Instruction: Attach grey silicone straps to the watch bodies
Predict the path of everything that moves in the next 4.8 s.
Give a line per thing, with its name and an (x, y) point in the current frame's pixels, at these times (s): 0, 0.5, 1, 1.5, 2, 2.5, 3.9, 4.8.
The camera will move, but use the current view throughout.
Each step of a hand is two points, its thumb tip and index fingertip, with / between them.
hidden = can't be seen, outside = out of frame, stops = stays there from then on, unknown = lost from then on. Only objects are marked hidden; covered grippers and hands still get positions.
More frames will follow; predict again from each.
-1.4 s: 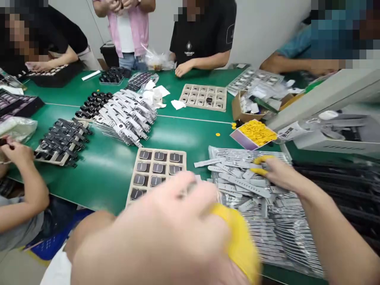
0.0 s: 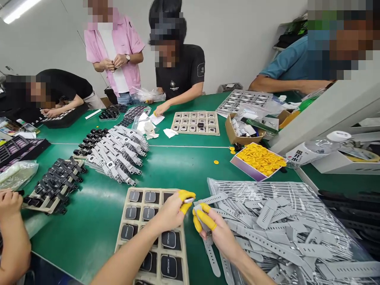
square smartwatch body: (188, 201) (193, 206) (195, 210) (186, 204) (185, 199) (196, 213) (172, 199) (171, 197)
grey perforated strap: (202, 219) (201, 221) (203, 218) (207, 228) (197, 207) hidden (156, 189) (153, 189)
grey buckle strap: hidden hidden hidden hidden (205, 224) (198, 226) (188, 212) (186, 207)
left hand: (189, 205)/(195, 199) (185, 212)/(201, 207) (192, 216)/(196, 214) (199, 213)/(193, 209) (187, 201)/(191, 194) (188, 217)/(202, 208) (156, 195)/(163, 196) (152, 200)/(153, 199)
right hand: (196, 211)/(198, 220) (196, 214)/(198, 221) (198, 215)/(205, 222) (198, 215)/(202, 224) (201, 209)/(201, 212) (194, 219)/(195, 227) (193, 218)/(193, 222) (206, 212)/(200, 207)

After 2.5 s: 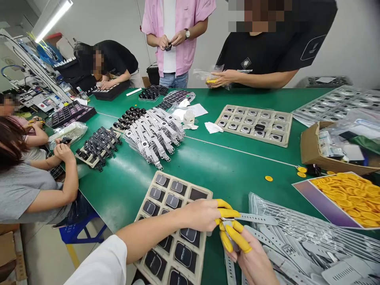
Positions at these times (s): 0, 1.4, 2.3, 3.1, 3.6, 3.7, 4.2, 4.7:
square smartwatch body: (226, 219) (202, 194) stops
square smartwatch body: (178, 187) hidden hidden (223, 217) (223, 219) (223, 219) (212, 196) (216, 208)
grey buckle strap: (231, 234) (218, 214) (217, 208) stops
grey perforated strap: hidden hidden hidden (231, 236) (236, 231) (236, 231) (231, 230) (215, 223)
left hand: (216, 218)/(237, 217) (186, 185)/(193, 188) (179, 187)/(180, 187) (212, 215)/(240, 216) (224, 219)/(239, 219) (222, 221)/(232, 222) (223, 198)/(220, 195) (220, 213)/(240, 212)
right hand: (227, 225)/(223, 231) (224, 223)/(221, 226) (239, 223)/(230, 214) (230, 225)/(223, 231) (236, 223)/(232, 232) (235, 222)/(232, 232) (231, 220)/(220, 228) (235, 223)/(227, 229)

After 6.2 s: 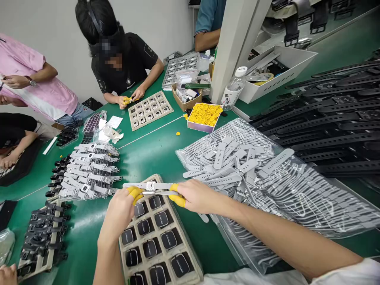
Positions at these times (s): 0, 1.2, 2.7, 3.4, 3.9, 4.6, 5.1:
square smartwatch body: (150, 192) (137, 195) stops
square smartwatch body: hidden (122, 209) (164, 189) (163, 188) (133, 184) (161, 190) (168, 194)
grey perforated strap: (134, 192) (120, 194) stops
grey buckle strap: (166, 193) (146, 195) stops
grey perforated strap: hidden (208, 158) (177, 198) (180, 196) (156, 202) (170, 204) (172, 211)
grey buckle strap: hidden hidden hidden hidden (174, 191) (171, 189) (172, 199)
left hand: (130, 200)/(141, 193) (119, 209)/(123, 201) (163, 192)/(169, 181) (166, 194)/(166, 180) (137, 181)/(137, 178) (160, 195)/(164, 181) (165, 197)/(171, 184)
right hand: (171, 197)/(178, 200) (205, 150)/(209, 133) (168, 191)/(171, 195) (169, 187)/(172, 193) (166, 195)/(173, 198) (168, 189)/(172, 196) (166, 196)/(172, 203)

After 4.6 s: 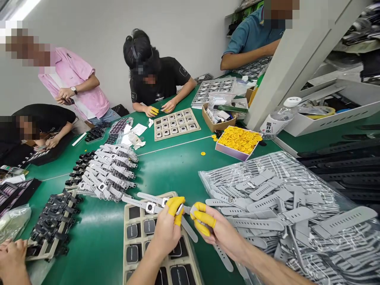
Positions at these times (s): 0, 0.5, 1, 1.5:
square smartwatch body: (179, 209) (187, 216) (186, 208) (185, 208)
grey perforated strap: (189, 230) (191, 238) (194, 234) (196, 236)
grey buckle strap: (193, 212) (193, 225) (196, 216) (199, 215)
left hand: (178, 214)/(186, 200) (183, 219)/(193, 207) (182, 216)/(188, 200) (185, 217)/(188, 199)
right hand: (191, 212)/(193, 220) (187, 219)/(191, 228) (191, 212)/(193, 214) (193, 211)/(196, 215)

